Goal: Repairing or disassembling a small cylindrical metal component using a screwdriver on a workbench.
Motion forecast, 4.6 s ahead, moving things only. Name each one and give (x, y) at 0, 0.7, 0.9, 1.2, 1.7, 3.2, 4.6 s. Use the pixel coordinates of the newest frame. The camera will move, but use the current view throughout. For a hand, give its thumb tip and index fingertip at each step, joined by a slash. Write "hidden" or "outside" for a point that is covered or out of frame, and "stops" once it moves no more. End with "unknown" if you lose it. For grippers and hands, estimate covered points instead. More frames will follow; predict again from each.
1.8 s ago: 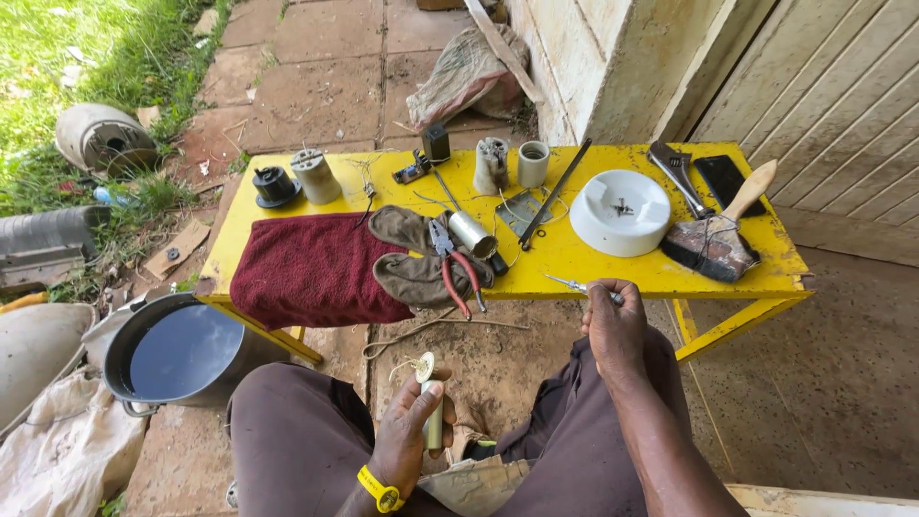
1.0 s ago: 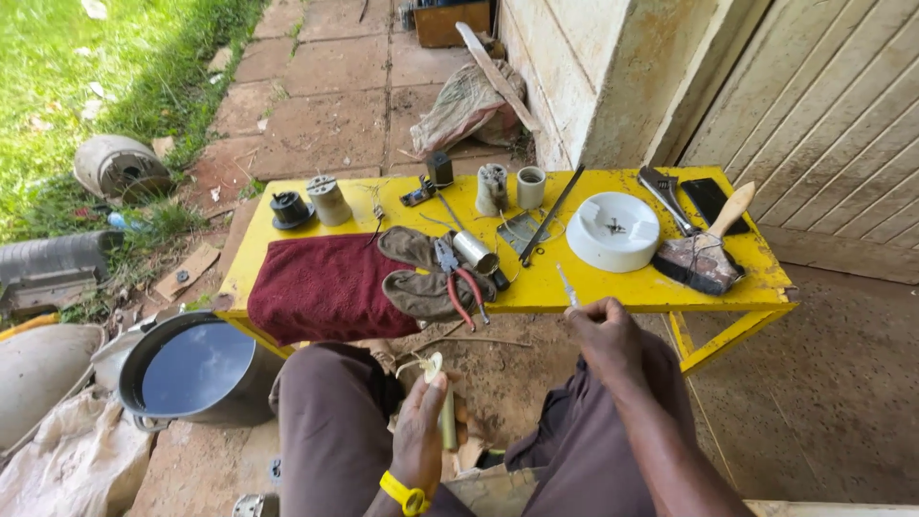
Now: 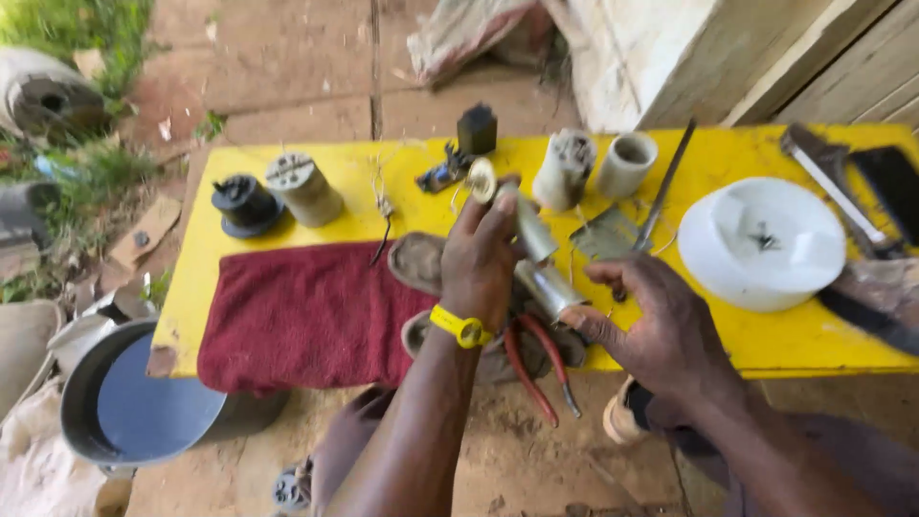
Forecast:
small silver capacitor core with wires: (517, 215) (521, 222) (530, 226) (532, 228) (515, 230) (466, 234) (484, 229)
hollow aluminium can: (550, 292) (572, 277) (572, 280) (573, 286) (584, 261) (582, 255) (529, 249)
left hand: (506, 201)/(509, 181) (506, 210)/(512, 192) (514, 215)/(520, 200) (519, 215)/(524, 201) (510, 214)/(508, 198) (486, 235)/(442, 205) (567, 259)/(539, 216)
right hand: (569, 312)/(593, 267) (573, 298)/(586, 246) (566, 295)/(574, 242) (564, 316)/(569, 250) (592, 274)/(606, 227) (586, 263)/(608, 222) (550, 320)/(581, 308)

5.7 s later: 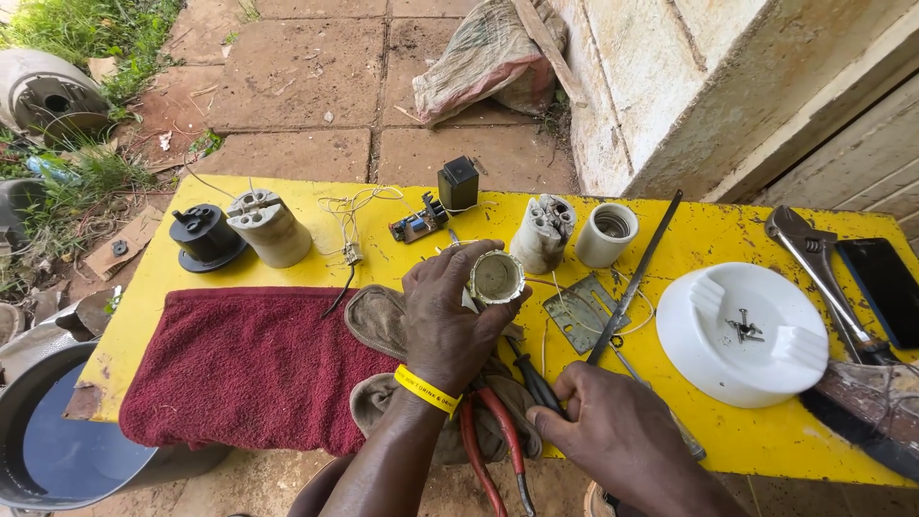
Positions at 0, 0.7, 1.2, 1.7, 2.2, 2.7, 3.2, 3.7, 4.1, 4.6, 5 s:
hollow aluminium can: (494, 279) (508, 282) (502, 301) (501, 297) (498, 304) (513, 313) (468, 275) (444, 261) (459, 265) (442, 275) (438, 281)
long black-handled screwdriver: (528, 372) (593, 370) (684, 367) (631, 364) (637, 380) (664, 347) (756, 370) (756, 322) (757, 338) (739, 319) (719, 351)
left hand: (528, 292)/(502, 250) (518, 285)/(512, 249) (508, 318)/(515, 270) (512, 311)/(512, 269) (507, 317)/(518, 277) (507, 322)/(530, 285) (513, 286)/(490, 254) (420, 244)/(433, 237) (441, 254)/(439, 245) (407, 243)/(426, 230) (401, 239)/(420, 237)

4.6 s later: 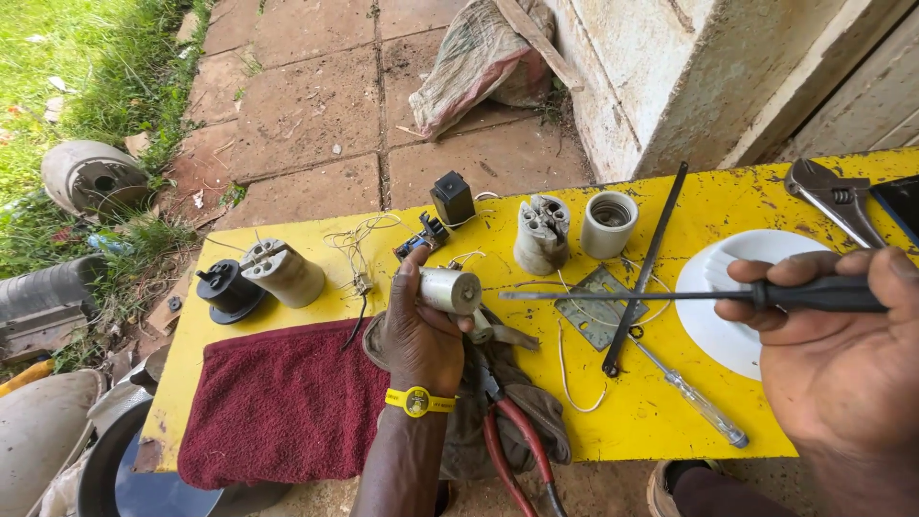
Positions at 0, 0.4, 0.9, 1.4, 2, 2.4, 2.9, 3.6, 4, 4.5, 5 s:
hollow aluminium can: (447, 290) (445, 296) (445, 296) (446, 297) (408, 289) (404, 287) (390, 298) (396, 298) (396, 298) (396, 302) (405, 292)
long black-handled screwdriver: (747, 294) (721, 334) (712, 330) (709, 336) (686, 340) (611, 330) (615, 438) (582, 408) (572, 405) (554, 411) (716, 341)
left hand: (407, 266)/(426, 249) (402, 262)/(422, 256) (404, 261)/(421, 256) (413, 263)/(419, 264) (368, 254)/(373, 257) (370, 254)/(374, 259) (349, 253)/(373, 264) (355, 252)/(381, 264) (359, 252)/(382, 264) (368, 253)/(382, 267) (448, 274)/(419, 261)
right hand: (884, 263)/(838, 264) (861, 285)/(818, 319) (838, 299)/(812, 321) (835, 318)/(812, 335) (811, 333)/(740, 301) (706, 380)/(647, 348) (633, 453)/(600, 407) (624, 452)/(592, 405) (619, 452)/(587, 406) (601, 461)/(568, 418) (731, 385)/(726, 333)

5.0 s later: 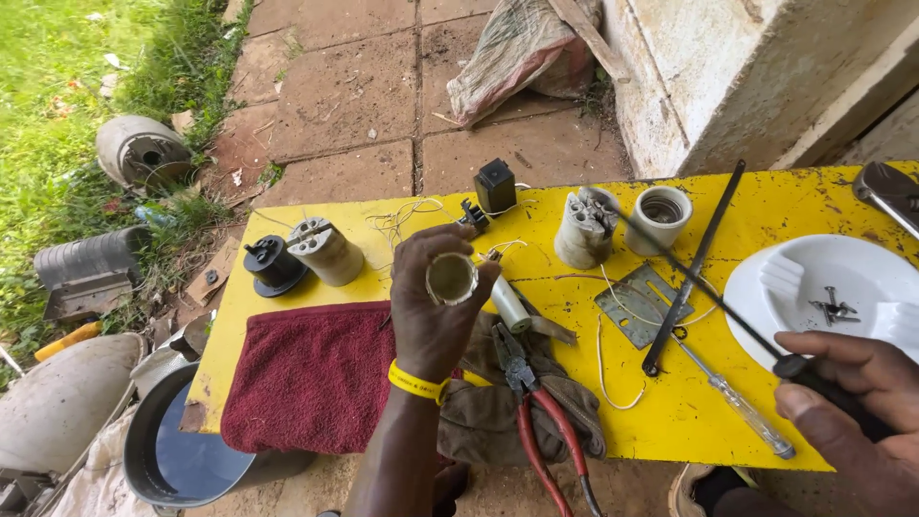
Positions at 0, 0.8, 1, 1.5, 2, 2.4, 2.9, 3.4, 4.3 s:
hollow aluminium can: (451, 279) (496, 302) (507, 309) (510, 316) (518, 315) (532, 321) (533, 315) (525, 308) (538, 323)
long black-handled screwdriver: (768, 348) (629, 392) (639, 415) (649, 465) (677, 454) (669, 464) (590, 433) (691, 435) (758, 406)
left hand: (494, 262)/(467, 248) (536, 287)/(519, 280) (548, 295)/(529, 284) (547, 300)/(534, 293) (554, 304)/(547, 297) (571, 312)/(557, 304) (559, 310)/(558, 299) (566, 314)/(553, 293) (555, 309)/(562, 302)
right hand: (783, 394)/(780, 340) (630, 460)/(660, 398) (612, 460)/(610, 397) (596, 457)/(598, 463) (622, 440)/(639, 465) (598, 438)/(651, 466) (543, 466)/(584, 480) (636, 426)/(658, 443) (700, 383)/(704, 419)

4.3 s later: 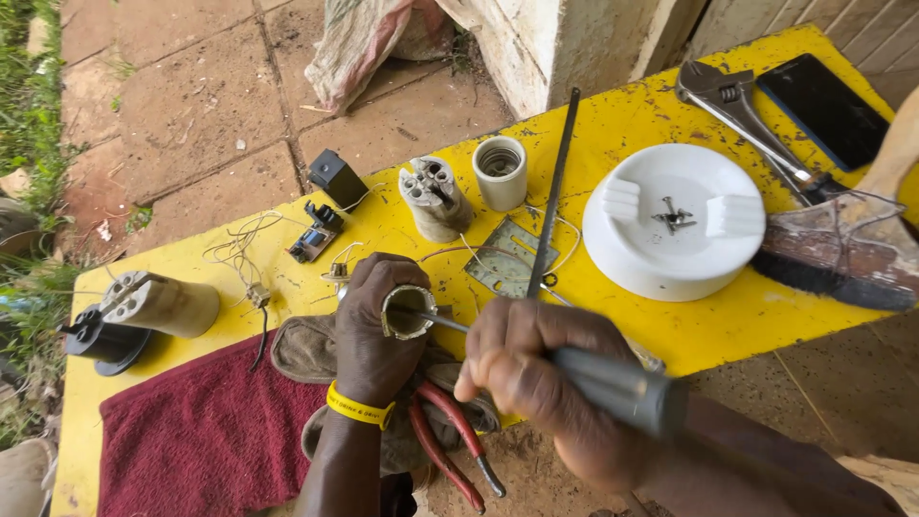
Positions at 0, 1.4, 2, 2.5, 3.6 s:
hollow aluminium can: (408, 312) (423, 313) (424, 308) (430, 305) (376, 292)
long black-handled screwdriver: (560, 366) (578, 294) (537, 246) (583, 251) (656, 303)
left hand: (425, 291)/(424, 283) (447, 291)/(438, 289) (441, 296)/(439, 291) (443, 296)/(442, 288) (432, 271)/(404, 257)
right hand: (493, 362)/(521, 391) (499, 240)/(520, 325) (453, 221)/(468, 294) (501, 222)/(516, 301) (813, 270)/(628, 285)

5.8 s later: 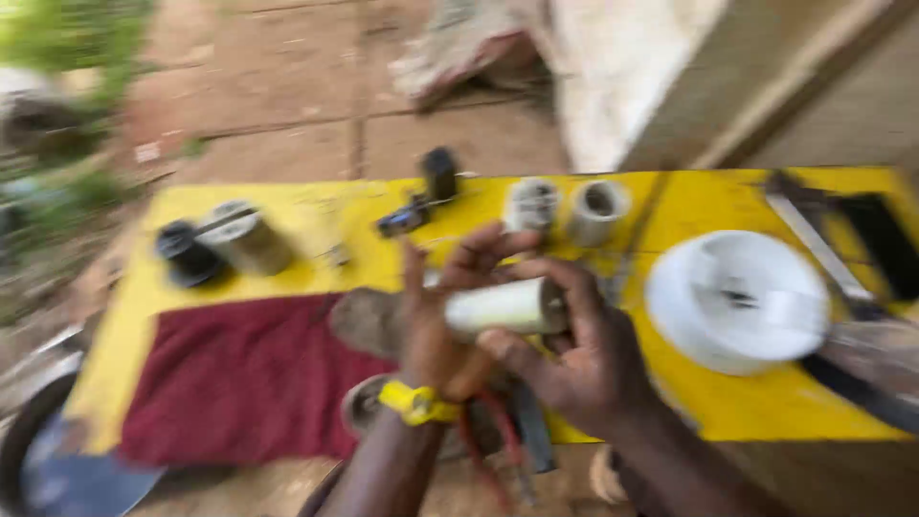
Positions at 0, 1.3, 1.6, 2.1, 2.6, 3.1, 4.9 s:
hollow aluminium can: (505, 309) (621, 406) (675, 357) (673, 304) (657, 308) (609, 318) (579, 281)
left hand: (415, 248)/(509, 271) (472, 242)/(502, 260) (521, 267)/(521, 280) (573, 297)/(565, 308) (587, 309)/(583, 304) (595, 311)/(582, 311) (579, 313)/(556, 249)
right hand: (499, 349)/(528, 284) (643, 485)/(641, 442) (669, 374)/(641, 358) (722, 288)/(639, 325) (705, 281)/(632, 330) (658, 288)/(594, 321) unknown

